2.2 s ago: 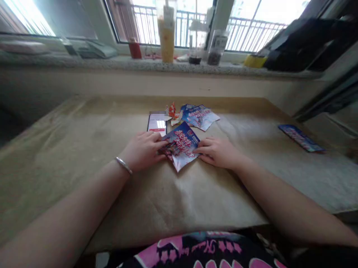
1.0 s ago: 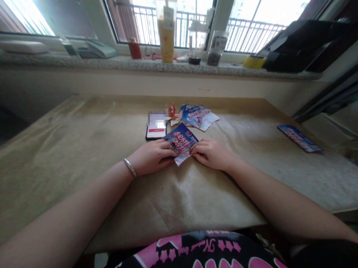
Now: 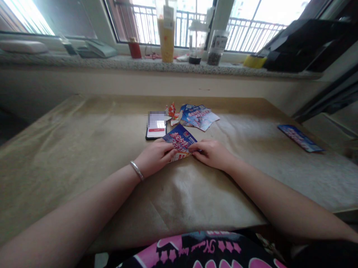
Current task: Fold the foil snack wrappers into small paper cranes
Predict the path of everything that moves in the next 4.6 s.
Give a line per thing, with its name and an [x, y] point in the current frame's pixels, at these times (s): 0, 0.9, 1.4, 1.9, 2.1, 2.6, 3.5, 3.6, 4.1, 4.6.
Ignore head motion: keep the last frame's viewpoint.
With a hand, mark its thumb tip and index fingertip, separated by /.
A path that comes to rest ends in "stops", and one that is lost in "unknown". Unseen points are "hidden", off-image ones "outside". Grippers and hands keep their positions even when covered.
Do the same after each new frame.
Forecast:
left hand: [177, 151]/[172, 158] [174, 151]/[166, 155] [173, 150]/[166, 152] [172, 150]/[165, 152] [172, 150]/[166, 150] [174, 156]/[175, 156] [175, 155]/[176, 154] [176, 156]/[176, 154] [177, 157]/[175, 155] [178, 159]/[178, 154]

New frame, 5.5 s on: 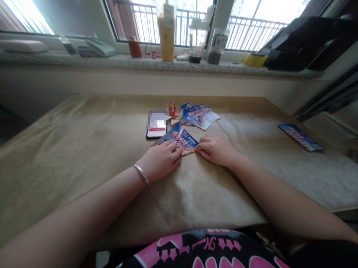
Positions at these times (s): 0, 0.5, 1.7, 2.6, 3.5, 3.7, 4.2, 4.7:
right hand: [199, 151]/[197, 153] [198, 153]/[192, 154] [199, 152]/[194, 153] [198, 154]/[192, 155] [207, 150]/[206, 153] [209, 150]/[207, 153] [211, 150]/[210, 153] [200, 154]/[195, 156]

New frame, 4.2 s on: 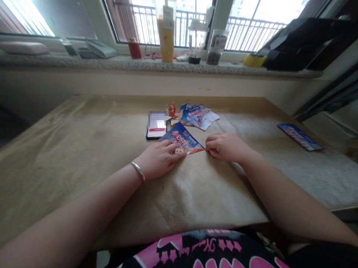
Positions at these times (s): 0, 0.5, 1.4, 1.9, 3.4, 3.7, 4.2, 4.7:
left hand: [177, 161]/[186, 155] [178, 160]/[186, 154] [183, 159]/[189, 155] [177, 159]/[186, 157] [166, 157]/[172, 163] [160, 157]/[170, 164] [160, 158]/[167, 165] [157, 159]/[165, 167]
right hand: [211, 150]/[210, 152] [200, 154]/[195, 155] [197, 154]/[190, 156] [198, 154]/[191, 156] [199, 154]/[191, 156] [199, 154]/[192, 156] [201, 153]/[194, 156] [207, 151]/[201, 155]

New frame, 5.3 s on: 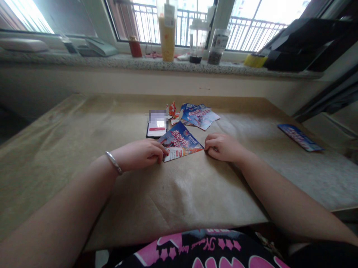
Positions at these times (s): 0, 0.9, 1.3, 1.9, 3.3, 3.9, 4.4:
blue printed square snack wrapper: [180, 142] [191, 148] [192, 151] [196, 148] [192, 141] [195, 142] [195, 143]
left hand: [157, 158]/[160, 166] [176, 159]/[185, 158] [176, 157]/[184, 159] [173, 154]/[184, 149] [176, 162]/[183, 153] stops
right hand: [210, 150]/[207, 154] [205, 145]/[196, 140] [204, 144]/[198, 142] [213, 137]/[206, 139] [203, 147]/[204, 150] [203, 142]/[204, 145] [202, 142]/[205, 143]

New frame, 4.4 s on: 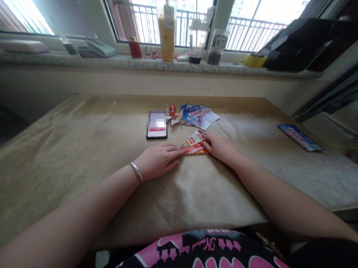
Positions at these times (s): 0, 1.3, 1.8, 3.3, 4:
right hand: [202, 143]/[205, 144] [197, 146]/[199, 146] [191, 153]/[193, 152] stops

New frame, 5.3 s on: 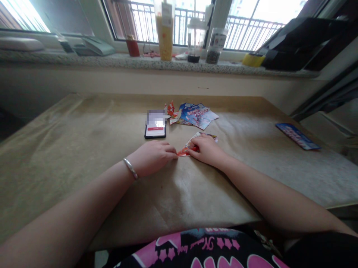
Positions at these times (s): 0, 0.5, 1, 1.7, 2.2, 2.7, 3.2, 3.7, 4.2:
blue printed square snack wrapper: [191, 145] [192, 145] [192, 145] [190, 145] [190, 138] stops
right hand: [187, 151]/[192, 152] [188, 151]/[193, 152] [188, 151]/[193, 152] [187, 155]/[185, 150] [187, 154]/[180, 155] [189, 154]/[185, 155] [193, 152]/[190, 154] [197, 150]/[191, 152] [206, 146]/[199, 150]

